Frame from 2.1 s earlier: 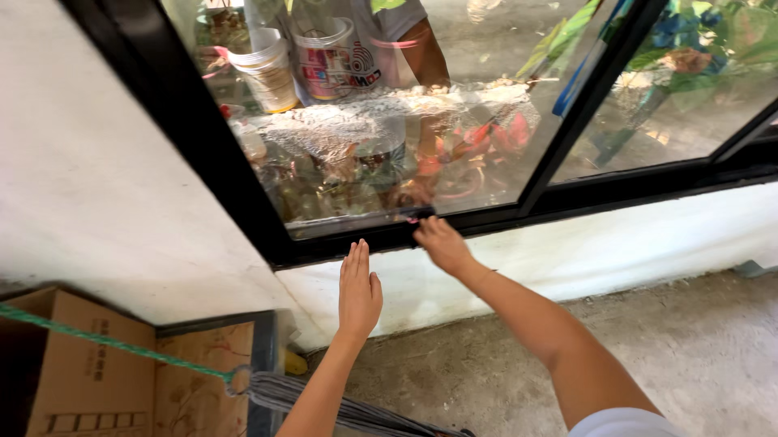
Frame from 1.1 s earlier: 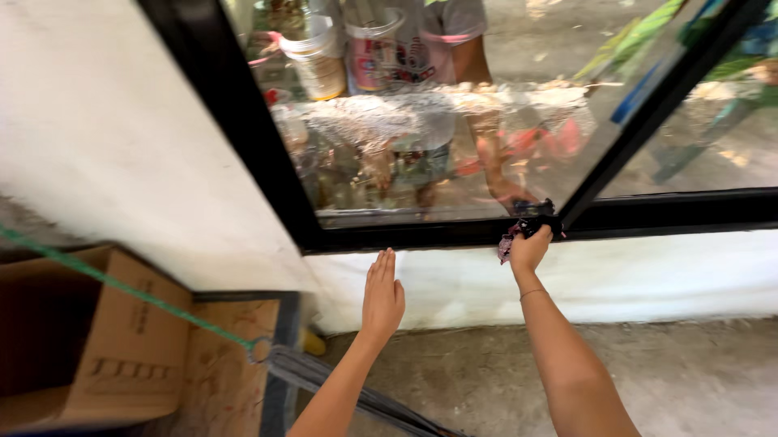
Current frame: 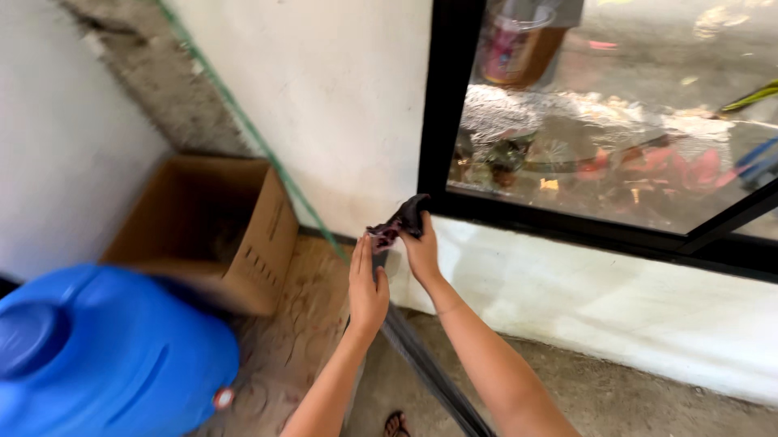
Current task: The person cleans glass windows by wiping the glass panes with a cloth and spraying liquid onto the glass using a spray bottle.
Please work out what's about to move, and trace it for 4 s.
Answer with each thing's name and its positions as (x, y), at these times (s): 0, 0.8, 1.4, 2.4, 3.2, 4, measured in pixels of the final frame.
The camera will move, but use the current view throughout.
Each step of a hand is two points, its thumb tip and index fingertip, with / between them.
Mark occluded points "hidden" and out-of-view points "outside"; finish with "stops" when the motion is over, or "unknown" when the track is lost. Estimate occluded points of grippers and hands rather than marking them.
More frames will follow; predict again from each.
black floral cloth: (400, 223) (386, 400) outside (369, 430) outside outside
white spray bottle with red nozzle: hidden outside (280, 424) outside outside outside
left hand: (376, 268)/(367, 236) outside/(365, 420) outside outside/(352, 417) outside outside
right hand: (399, 226)/(409, 210) (395, 410)/(379, 381) (285, 412)/(273, 379) outside outside outside

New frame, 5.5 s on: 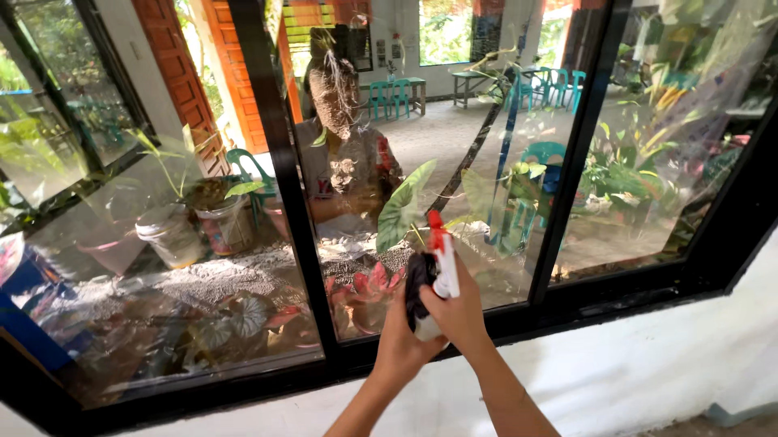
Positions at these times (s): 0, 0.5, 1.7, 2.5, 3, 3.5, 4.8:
black floral cloth: (419, 282) (328, 164) (372, 97) (460, 165) (395, 204) (340, 233) (359, 322)
white spray bottle with red nozzle: (440, 277) (357, 132) (425, 71) (522, 136) (451, 182) (381, 217) (414, 300)
left hand: (451, 335)/(419, 279) (368, 208)/(313, 160) (395, 119)/(361, 83) (460, 173)/(447, 147) (396, 214)/(383, 195) (339, 244)/(323, 231) (357, 329)/(341, 315)
right hand: (423, 285)/(439, 244) (339, 140)/(353, 106) (418, 50)/(434, 26) (517, 122)/(537, 97) (444, 172)/(453, 151) (373, 207)/(376, 193) (407, 293)/(415, 273)

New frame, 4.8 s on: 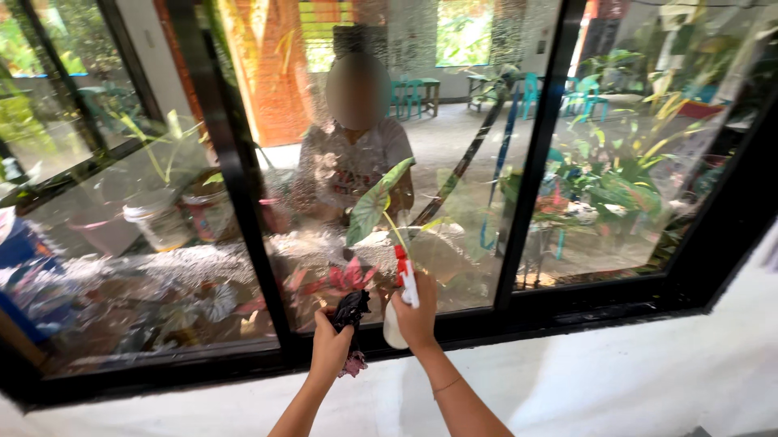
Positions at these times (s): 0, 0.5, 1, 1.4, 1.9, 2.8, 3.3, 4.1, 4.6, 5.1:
black floral cloth: (351, 318) (394, 323) (407, 343) (384, 361) (350, 383) (341, 408) (386, 403) (439, 387) (437, 368) (448, 373)
white spray bottle with red nozzle: (402, 299) (484, 296) (503, 342) (450, 348) (403, 366) (375, 391) (437, 381) (510, 376) (496, 345) (490, 361)
left hand: (348, 325)/(334, 311) (393, 328)/(380, 313) (404, 349)/(391, 334) (384, 365)/(371, 350) (351, 388)/(337, 374) (342, 415)/(327, 404) (387, 406)/(372, 395) (440, 390)/(427, 376) (438, 372)/(426, 357) (448, 378)/(438, 363)
right hand: (397, 292)/(405, 273) (479, 287)/(488, 272) (497, 329)/(506, 315) (446, 343)/(450, 326) (399, 366)/(398, 347) (365, 382)/(365, 366) (430, 380)/(432, 368) (504, 371)/(509, 359) (490, 341)/(498, 324) (480, 360)/(486, 339)

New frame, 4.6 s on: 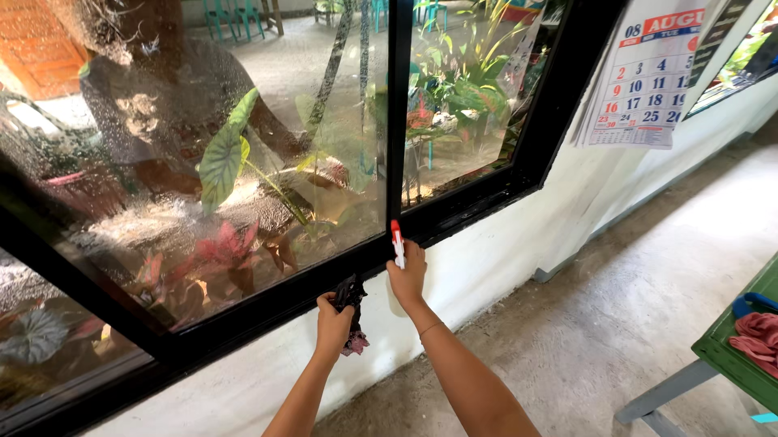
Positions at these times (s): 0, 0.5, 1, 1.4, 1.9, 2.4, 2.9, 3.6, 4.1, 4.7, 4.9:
black floral cloth: (349, 303) (360, 305) (477, 319) (656, 344) (749, 359) outside (751, 316) (572, 292) (416, 286) (291, 209) (270, 219)
white spray bottle with red nozzle: (400, 266) (398, 281) (553, 326) (754, 369) outside outside outside outside hidden hidden hidden
left hand: (350, 307)/(335, 297) (361, 309)/(349, 298) (473, 323)/(466, 304) (651, 340)/(644, 329) (748, 349)/(746, 346) outside (723, 289)/(749, 302) (555, 283)/(562, 290) (422, 286)/(414, 282) (271, 168)/(279, 175) (235, 167)/(253, 175)
right hand: (393, 263)/(398, 245) (388, 283)/(390, 263) (533, 318)/(547, 294) (713, 358)/(734, 348) outside outside outside (608, 297)/(596, 294) (452, 294)/(450, 279) (322, 224)/(329, 205) (301, 236)/(309, 218)

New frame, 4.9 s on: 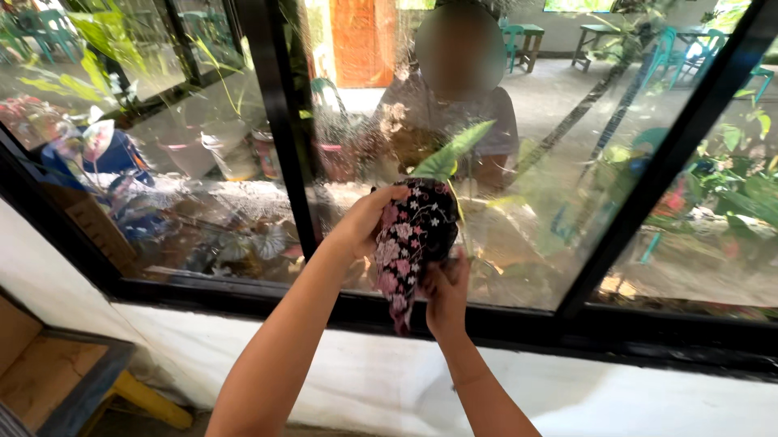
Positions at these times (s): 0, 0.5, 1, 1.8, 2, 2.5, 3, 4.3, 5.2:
black floral cloth: (415, 240) (383, 238) (392, 132) outside outside outside outside outside outside
left hand: (402, 188)/(414, 198) (377, 206)/(393, 220) (378, 135)/(384, 105) (321, 16)/outside outside outside outside outside (246, 17)/outside
right hand: (436, 267)/(451, 253) (406, 230)/(401, 215) (368, 162)/(371, 148) outside outside outside outside outside outside

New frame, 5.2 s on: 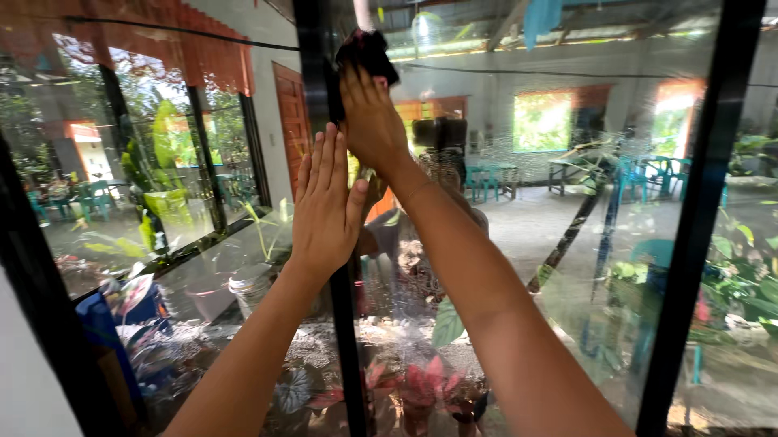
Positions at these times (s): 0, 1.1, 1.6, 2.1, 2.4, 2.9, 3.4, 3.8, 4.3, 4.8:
black floral cloth: (365, 61) (665, 35) (749, 84) (684, 111) (545, 102) (399, 142) (431, 175) (625, 153) (735, 186) (651, 226)
left hand: (361, 180)/(337, 133) (542, 197)/(516, 144) (608, 217)/(579, 164) (532, 238)/(507, 185) (463, 237)/(441, 188) (391, 252)/(370, 206) (434, 267)/(414, 221) (505, 284)/(484, 233) (552, 307)/(525, 254) (492, 326)/(469, 273)
right hand: (343, 119)/(345, 71) (628, 89)/(646, 33) (709, 136)/(739, 83) (623, 154)/(670, 107) (501, 148)/(534, 101) (381, 196)/(380, 160) (421, 225)/(420, 187) (601, 208)/(614, 163) (702, 229)/(729, 187) (598, 253)/(639, 225)

